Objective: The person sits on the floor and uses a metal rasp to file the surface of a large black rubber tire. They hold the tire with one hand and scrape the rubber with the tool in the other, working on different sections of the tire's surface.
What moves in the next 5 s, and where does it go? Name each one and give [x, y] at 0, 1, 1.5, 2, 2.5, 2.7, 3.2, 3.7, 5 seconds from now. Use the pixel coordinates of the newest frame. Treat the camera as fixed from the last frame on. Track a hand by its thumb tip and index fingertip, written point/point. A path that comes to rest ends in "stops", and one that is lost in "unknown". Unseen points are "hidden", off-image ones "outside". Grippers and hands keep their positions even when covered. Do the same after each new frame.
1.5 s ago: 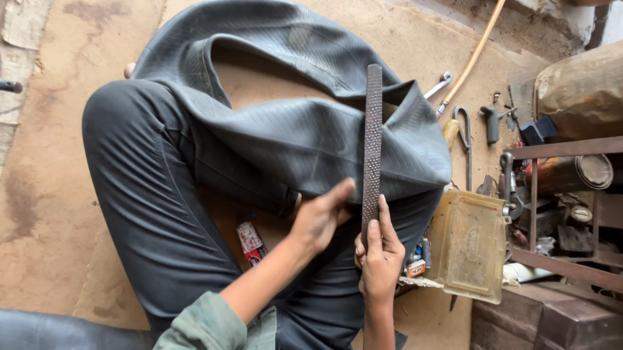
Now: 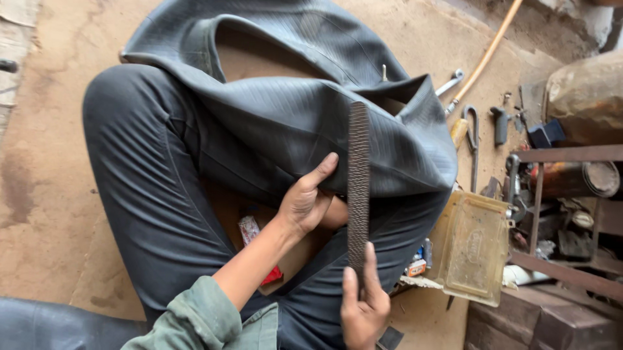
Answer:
metal rasp: [358, 194] [360, 130] [377, 186] [366, 107] [367, 166] [363, 101] [367, 181] [390, 188] [376, 106]
black rubber tire inner tube: [292, 105] [283, 81] [272, 82] [284, 85] [280, 85] [283, 87] [280, 83] [278, 86] [276, 92]
left hand: [333, 158]/[345, 155] [331, 151]/[341, 148] [327, 150]/[336, 141] [343, 169]/[362, 165] [338, 168]/[353, 158] [338, 166]/[357, 162] [335, 168]/[352, 157] [332, 167]/[346, 153] [332, 165]/[345, 160]
right hand: [348, 270]/[372, 243] [358, 203]/[372, 175] [370, 262]/[381, 233] [361, 198]/[375, 167] [364, 240]/[376, 213] [362, 193]/[375, 163] [371, 251]/[381, 225] [391, 263]/[400, 238] [363, 189]/[380, 161]

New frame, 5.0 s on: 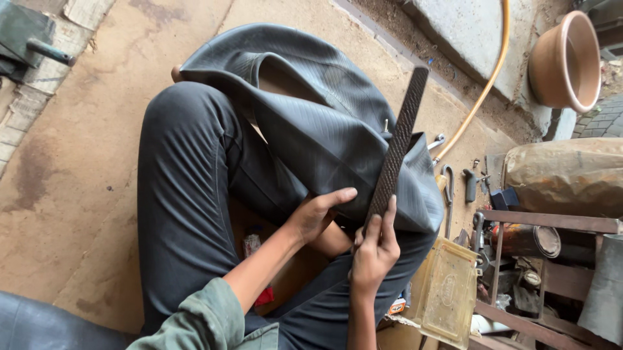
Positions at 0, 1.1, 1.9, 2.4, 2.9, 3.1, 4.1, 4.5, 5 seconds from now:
metal rasp: [397, 151] [388, 211] [385, 204] [377, 229] [392, 156] [391, 193] [369, 254] [398, 179] [369, 178]
black rubber tire inner tube: [311, 122] [308, 116] [313, 116] [312, 117] [313, 121] [316, 123] [316, 124] [345, 140] [356, 143]
right hand: [375, 220]/[391, 199] [352, 270]/[378, 249] [355, 266]/[378, 244] [345, 293]/[370, 270] [374, 222]/[396, 199] [378, 256]/[394, 233] [357, 306]/[370, 284] [387, 255]/[405, 227] [367, 248]/[381, 224]

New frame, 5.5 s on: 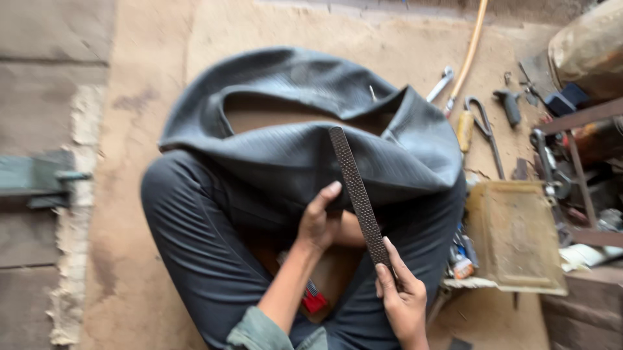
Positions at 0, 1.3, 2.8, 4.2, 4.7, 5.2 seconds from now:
metal rasp: [360, 201] [387, 189] [381, 193] [353, 139] [357, 145] [360, 207]
black rubber tire inner tube: [311, 131] [291, 125] [286, 124] [278, 129] [286, 129] [284, 128]
right hand: [376, 264]/[384, 235] [388, 271]/[399, 242] [377, 265]/[390, 239] [355, 210]/[370, 181] [358, 211]/[372, 177] [364, 267]/[376, 238]

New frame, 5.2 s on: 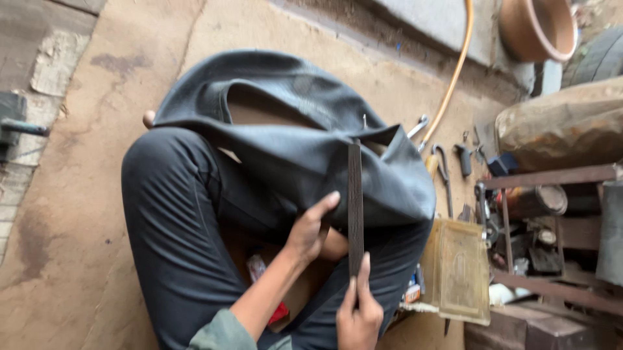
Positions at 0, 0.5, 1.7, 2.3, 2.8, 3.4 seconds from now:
metal rasp: [355, 219] [367, 174] [359, 147] [352, 213] [364, 182] [378, 250]
right hand: [354, 275]/[368, 248] [362, 236]/[378, 211] [357, 210]/[372, 181] [360, 277]/[370, 249] [367, 247]/[382, 220] [392, 326]/[398, 300]

